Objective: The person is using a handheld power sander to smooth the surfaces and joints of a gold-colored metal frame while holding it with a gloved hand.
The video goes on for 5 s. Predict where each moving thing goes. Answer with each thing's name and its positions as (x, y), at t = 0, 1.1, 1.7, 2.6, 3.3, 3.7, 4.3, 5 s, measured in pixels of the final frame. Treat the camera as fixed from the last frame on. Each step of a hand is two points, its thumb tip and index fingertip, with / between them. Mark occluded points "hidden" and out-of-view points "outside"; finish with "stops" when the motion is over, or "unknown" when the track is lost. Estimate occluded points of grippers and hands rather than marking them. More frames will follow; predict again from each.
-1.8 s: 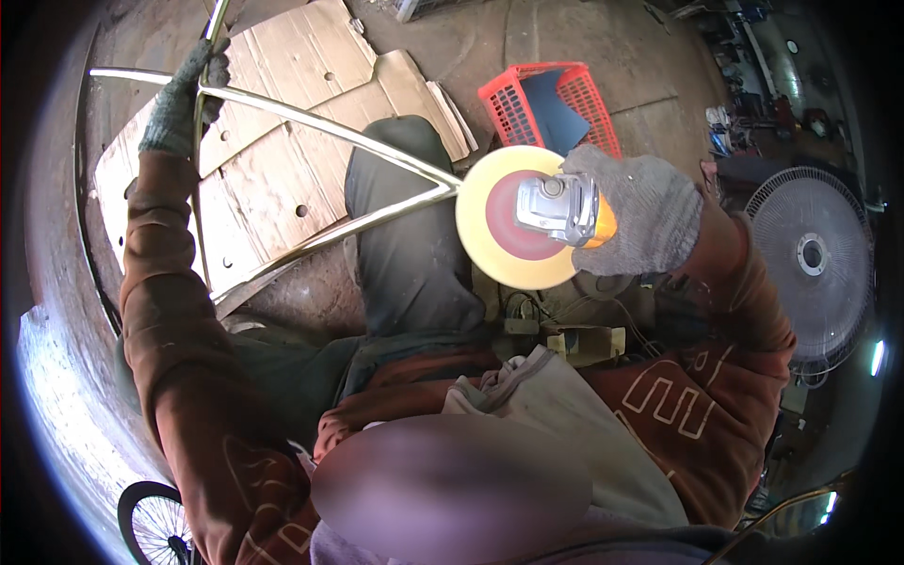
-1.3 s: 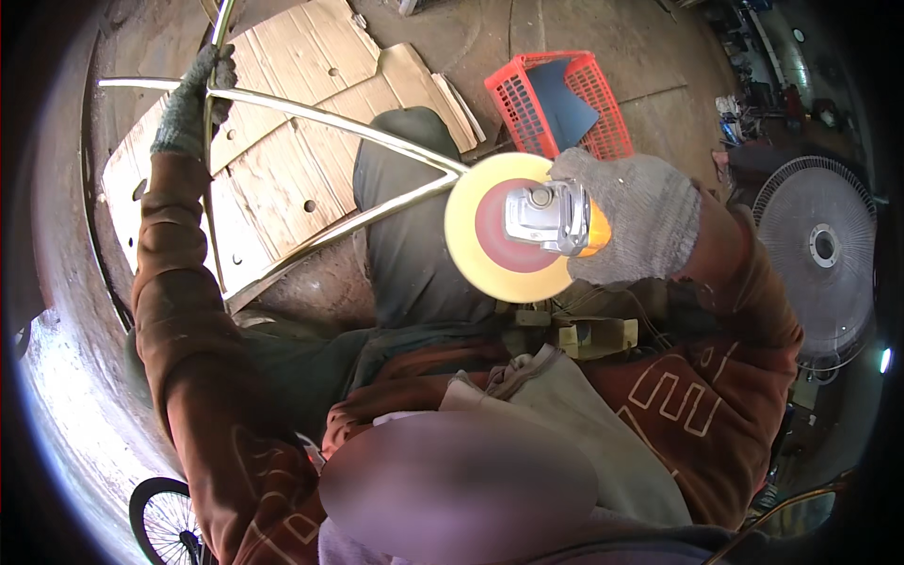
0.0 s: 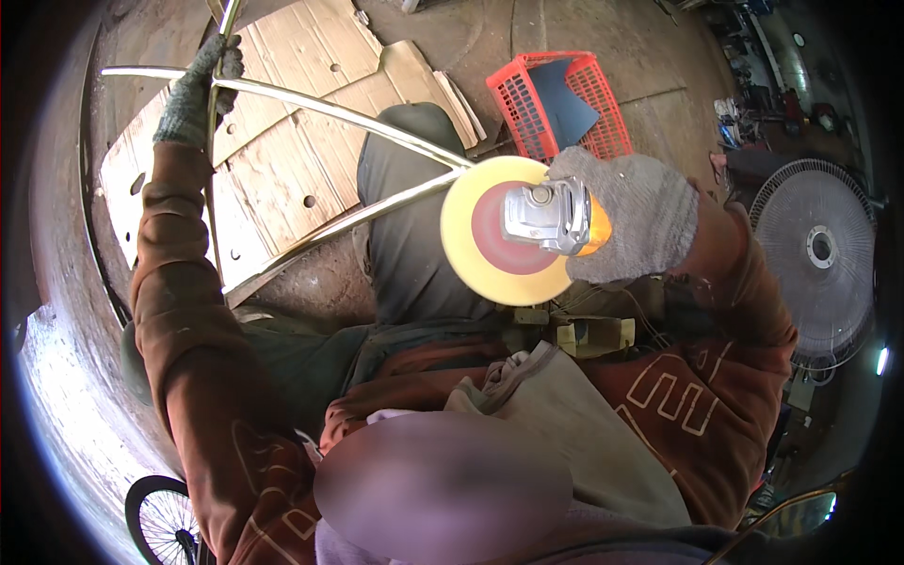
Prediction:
gold tubular metal frame: (277, 92) (277, 85) (273, 86) (270, 88) (272, 86) (271, 85) (258, 90) (259, 86)
left hand: (216, 44)/(236, 41) (225, 36)/(244, 39) (213, 33)/(234, 32) (210, 30)/(232, 30) (219, 28)/(236, 35) (217, 30)/(237, 33) (189, 30)/(222, 18) (194, 29)/(223, 19)
right hand: (580, 261)/(563, 182) (567, 256)/(543, 179) (576, 267)/(558, 182) (590, 264)/(579, 193) (565, 258)/(548, 182) (565, 258)/(550, 183) (585, 257)/(571, 189) (582, 251)/(567, 180)

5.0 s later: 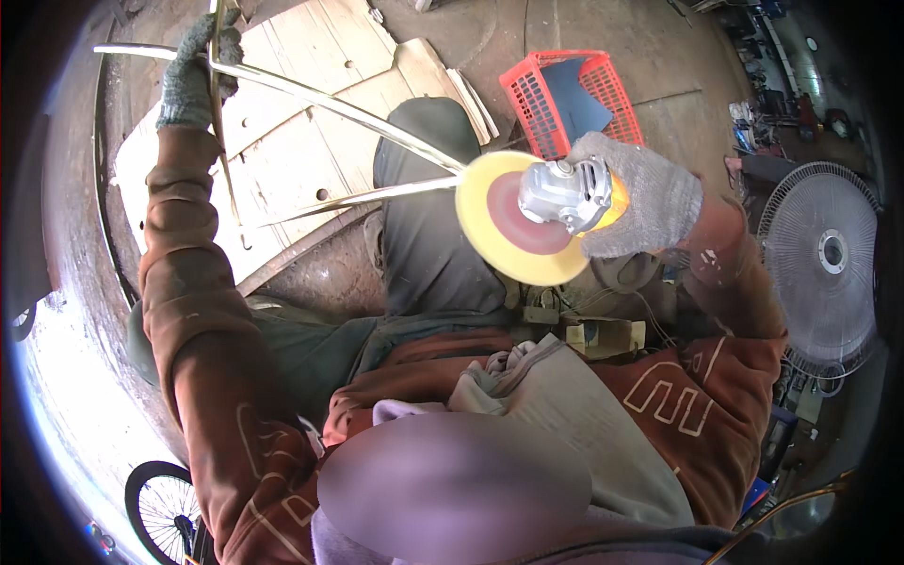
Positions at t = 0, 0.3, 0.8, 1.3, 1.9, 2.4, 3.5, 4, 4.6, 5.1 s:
yellow angle grinder with sanding disc: (548, 206) (549, 213) (552, 209) (535, 200) (538, 204) (536, 210) (608, 207) (606, 222) (559, 214) (536, 195)
gold tubular metal frame: (273, 81) (271, 81) (263, 89) (262, 90) (264, 87) (265, 87) (263, 110) (267, 78) (250, 75) (261, 74)
left hand: (208, 25)/(237, 16) (210, 26)/(233, 23) (200, 28)/(228, 21) (200, 29)/(226, 21) (201, 27)/(229, 20) (203, 28)/(231, 19) (191, 43)/(236, 24) outside/(227, 15) (184, 16)/(199, 30) (204, 15)/(213, 24)
right hand: (589, 247)/(574, 176) (591, 252)/(576, 178) (591, 251)/(574, 181) (580, 244)/(562, 176) (583, 243)/(565, 171) (582, 251)/(564, 176) (637, 255)/(628, 180) (636, 274)/(628, 193) (598, 255)/(595, 183) (581, 231)/(573, 164)

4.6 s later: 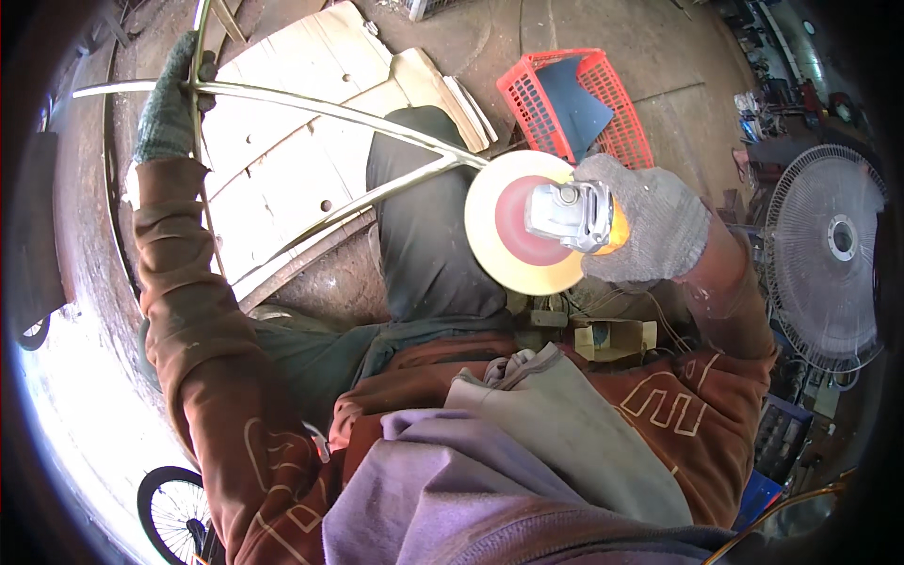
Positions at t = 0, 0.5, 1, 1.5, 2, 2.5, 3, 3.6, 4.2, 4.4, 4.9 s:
yellow angle grinder with sanding disc: (552, 218) (529, 200) (536, 217) (538, 218) (567, 243) (547, 229) (559, 226) (590, 220) (578, 254) (571, 254) (572, 247)
gold tubular metal frame: (260, 93) (270, 91) (285, 93) (284, 93) (274, 92) (271, 91) (277, 92) (269, 94) (289, 131) (292, 128) (302, 132)
left hand: (193, 40)/(209, 52) (211, 39)/(222, 46) (225, 46)/(237, 50) (227, 47)/(235, 59) (195, 36)/(221, 48) (195, 38)/(219, 50) (200, 42)/(224, 51) (190, 48)/(216, 47) (224, 55)/(241, 67) (232, 48)/(246, 64) (244, 39)/(252, 61)
right hand: (594, 258)/(587, 185) (575, 234)/(564, 167) (579, 244)/(562, 182) (583, 245)/(566, 179) (604, 278)/(602, 211) (589, 261)/(580, 192) (594, 268)/(589, 193) (610, 266)/(614, 197) (578, 245)/(576, 239) stops

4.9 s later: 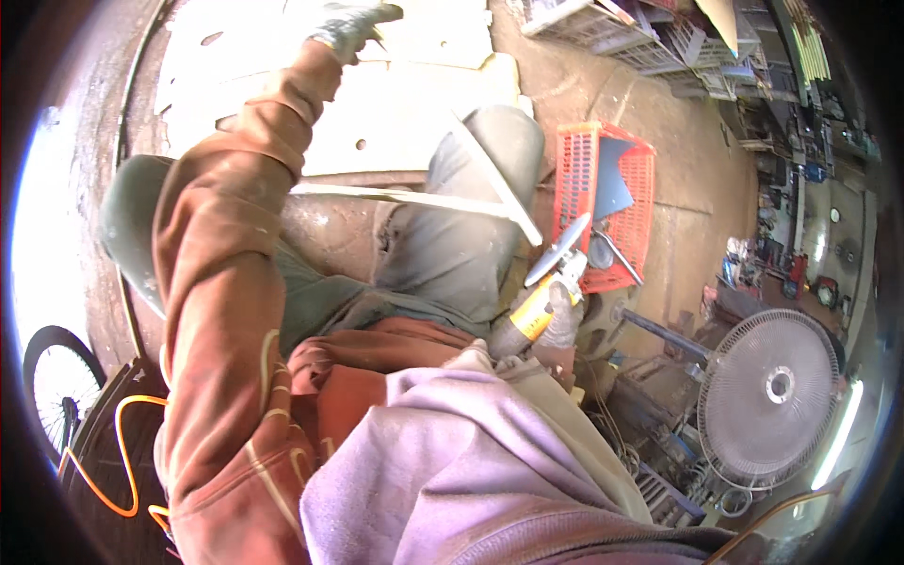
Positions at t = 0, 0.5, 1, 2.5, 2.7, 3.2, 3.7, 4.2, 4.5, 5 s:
yellow angle grinder with sanding disc: (552, 285) (540, 278) (541, 286) (544, 228) (537, 223) (562, 220) (645, 240) (647, 293) (581, 298) (544, 257)
gold tubular metal frame: (395, 59) outside outside (375, 15) (372, 8) (373, 6) outside (347, 52) (366, 84) (361, 85)
right hand: (553, 284)/(557, 280) (546, 272)/(551, 268) (537, 279)/(539, 273) (542, 275)/(587, 218) (548, 278)/(584, 213) (575, 266)/(604, 205) (635, 290)/(672, 237) (628, 339)/(667, 290) (578, 348)/(626, 287) (546, 305)/(589, 249)

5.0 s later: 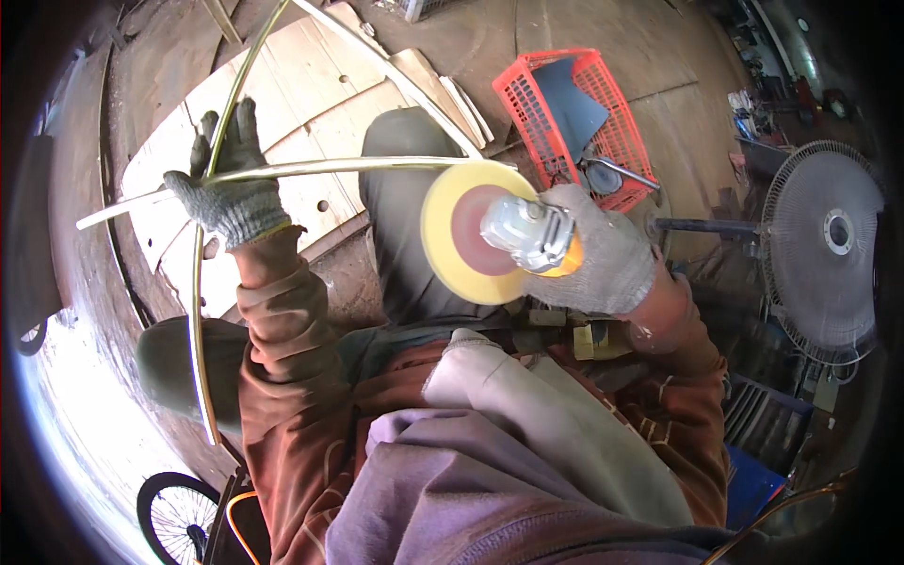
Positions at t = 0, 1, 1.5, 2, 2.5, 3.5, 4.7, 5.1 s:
yellow angle grinder with sanding disc: (508, 234) (428, 225) (439, 225) (531, 248) (516, 248) (497, 253) (510, 247) (594, 190)
gold tubular metal frame: (280, 169) (213, 139) (214, 139) (250, 118) (267, 124) (260, 174) (264, 175) (245, 168)
left hand: (168, 186)/(206, 137) (114, 145)/(157, 93) (114, 147)/(151, 109) (135, 113)/(188, 59) (153, 125)/(204, 70) (129, 199)/(163, 118) (162, 197)/(180, 131) (138, 174)/(153, 130)
right hand: (534, 280)/(552, 202) (476, 266)/(463, 177) (489, 263)/(478, 175) (561, 292)/(558, 221) (545, 288)/(546, 219) (517, 298)/(531, 228) (540, 289)/(546, 219) (597, 248)/(621, 173)

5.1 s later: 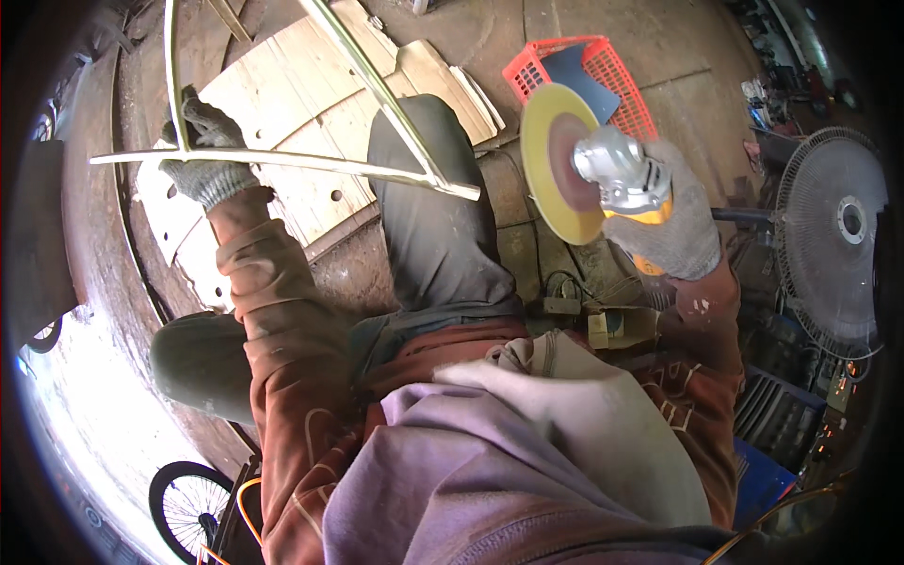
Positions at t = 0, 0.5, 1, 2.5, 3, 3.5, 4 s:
yellow angle grinder with sanding disc: (605, 172) (566, 228) (530, 211) (600, 164) (604, 190) (539, 228) (525, 216)
gold tubular metal frame: (261, 157) (261, 120) (272, 123) (212, 129) (258, 132) (313, 166) (315, 175)
left hand: (155, 165)/(169, 122) (166, 107)/(183, 88) (179, 111)/(193, 95) (129, 149)/(132, 135) (194, 142)/(208, 125) (232, 182)/(248, 198) (232, 196)/(245, 206)
right hand: (609, 231)/(631, 155) (596, 269)/(594, 195) (571, 238)/(556, 171) (588, 201)/(605, 150) (590, 238)/(620, 167) (541, 282)/(568, 213) (530, 271)/(548, 201)

